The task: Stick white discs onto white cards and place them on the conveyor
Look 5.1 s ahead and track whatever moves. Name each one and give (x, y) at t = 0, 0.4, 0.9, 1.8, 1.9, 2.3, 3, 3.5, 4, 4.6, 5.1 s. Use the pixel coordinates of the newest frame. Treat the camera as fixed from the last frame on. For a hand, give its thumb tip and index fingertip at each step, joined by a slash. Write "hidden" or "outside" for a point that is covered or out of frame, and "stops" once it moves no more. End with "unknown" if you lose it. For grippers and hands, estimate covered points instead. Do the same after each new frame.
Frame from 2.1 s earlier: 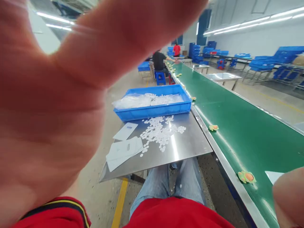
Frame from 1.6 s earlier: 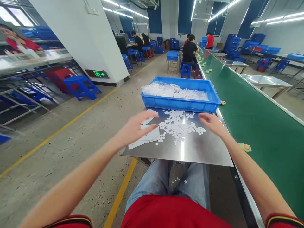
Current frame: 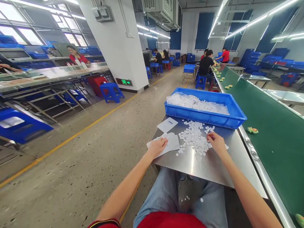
white card pouch: (166, 141) (165, 144) (162, 147) (172, 152) (172, 154) (178, 159) (168, 144) (185, 150) (186, 151) (274, 136) outside
left hand: (166, 141)/(166, 144) (162, 141)/(162, 143) (158, 140)/(155, 145) (173, 152)/(172, 153) (176, 160)/(173, 154) (173, 154)/(172, 156) (161, 144)/(162, 145) (177, 150)/(176, 151) (178, 154)/(179, 155) (174, 151)/(169, 145) (165, 145)/(167, 146)
right hand: (209, 136)/(208, 137) (209, 134)/(210, 135) (155, 150)/(153, 154) (176, 154)/(175, 156) (173, 152)/(173, 155) (186, 153)/(185, 154) (199, 147)/(196, 149) (193, 148)/(192, 148) (191, 150)/(193, 152) (289, 151)/(287, 149) (241, 152)/(241, 148)

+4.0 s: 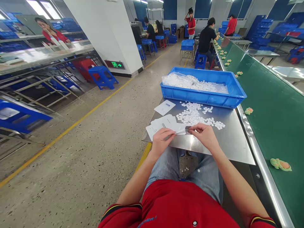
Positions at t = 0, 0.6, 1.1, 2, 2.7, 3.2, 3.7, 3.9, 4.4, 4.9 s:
white card pouch: (182, 129) (268, 113) (297, 143) hidden hidden hidden hidden hidden hidden hidden
white card pouch: hidden (167, 125) (164, 124) (180, 128) (189, 126) (220, 121) (273, 134) stops
white card pouch: hidden hidden hidden hidden hidden (163, 126) (165, 125) (159, 123) (178, 126) (274, 104)
left hand: (174, 134)/(176, 134) (171, 132)/(167, 127) (163, 127)/(165, 128) (185, 130)/(184, 130) (180, 126)/(181, 128) (178, 128)/(176, 118) (163, 134)/(165, 134) (161, 130)/(162, 131) (175, 133)/(174, 132) (169, 140)/(168, 134)
right hand: (187, 129)/(189, 131) (280, 126)/(279, 125) (235, 129)/(235, 126) (186, 124)/(187, 123) (203, 118)/(198, 118) (238, 115)/(236, 115) unknown

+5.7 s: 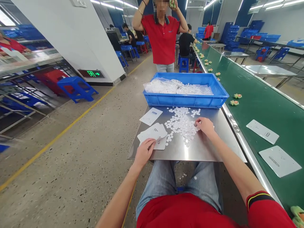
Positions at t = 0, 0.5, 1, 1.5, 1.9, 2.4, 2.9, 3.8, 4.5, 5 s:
white card pouch: (155, 133) (179, 146) (188, 126) (186, 127) (260, 110) (289, 152) (289, 152) (289, 152) (289, 152) hidden
left hand: (154, 143)/(156, 142) (172, 142)/(174, 145) (179, 126)/(179, 127) (180, 129)/(179, 128) (176, 122)/(176, 121) (189, 131)/(185, 123) (184, 127)/(184, 124) (183, 128)/(184, 124) (198, 129)/(200, 128) (200, 133)/(201, 136)
right hand: (197, 123)/(196, 124) (192, 119)/(193, 120) (196, 116)/(194, 117) (190, 127)/(187, 121) (259, 117)/(257, 116) (185, 128)/(183, 129) (203, 133)/(201, 130) (184, 131)/(183, 133) (208, 128)/(206, 125) (204, 124)/(202, 125)

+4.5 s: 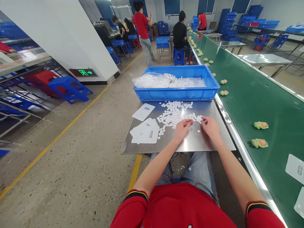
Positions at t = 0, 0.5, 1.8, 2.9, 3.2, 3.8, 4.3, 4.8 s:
left hand: (191, 122)/(193, 121) (194, 126)/(195, 129) (190, 110)/(189, 113) (198, 121)/(198, 119) (197, 119)/(198, 117) (195, 119)/(194, 119) (198, 123)/(201, 121) (194, 121)/(196, 121)
right hand: (202, 121)/(200, 118) (197, 117)/(196, 118) (200, 115)/(203, 120) (193, 114)/(198, 123) (196, 117)/(196, 122) (200, 114)/(199, 118) (196, 117)/(200, 123) (206, 116)/(205, 120)

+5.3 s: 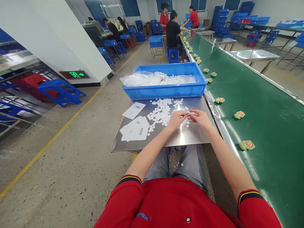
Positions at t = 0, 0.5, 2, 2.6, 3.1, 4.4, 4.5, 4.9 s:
white card pouch: (138, 129) (138, 129) (139, 140) (231, 118) (251, 167) stops
white card pouch: hidden hidden (135, 126) (135, 126) (134, 127) (235, 113) (236, 123) (235, 142)
left hand: (188, 114)/(191, 114) (184, 121)/(184, 123) (154, 141)/(155, 137) (141, 131)/(143, 131) (133, 131)/(134, 138) (144, 132)/(143, 130) (141, 132)/(143, 132) (140, 133)/(141, 134)
right hand: (189, 116)/(188, 112) (190, 119)/(189, 119) (162, 137)/(157, 137) (231, 124)/(232, 125) (189, 138)/(189, 133) (240, 120)/(238, 122) (235, 129)/(237, 133) (189, 127)/(187, 124)

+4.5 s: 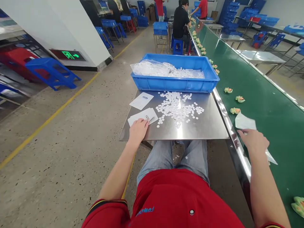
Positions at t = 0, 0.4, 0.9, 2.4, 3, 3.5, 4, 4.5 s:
white card pouch: (246, 123) (254, 139) stops
white card pouch: (146, 116) (144, 117) (147, 119) (258, 134) stops
white card pouch: hidden hidden hidden (148, 118) (191, 137) (246, 108) (267, 106) (267, 106)
left hand: (147, 124)/(148, 124) (147, 124)/(146, 126) (148, 128)/(146, 127) (149, 126)/(149, 127) (179, 137)/(179, 137) (150, 126)/(148, 123) (146, 125)/(147, 126) (148, 126)/(147, 125)
right hand: (239, 128)/(240, 132) (195, 123)/(193, 120) (199, 142)/(195, 140) (194, 137)/(194, 131) (188, 137)/(180, 133) (242, 116)/(240, 114) (193, 123)/(191, 120) (199, 139)/(195, 138)

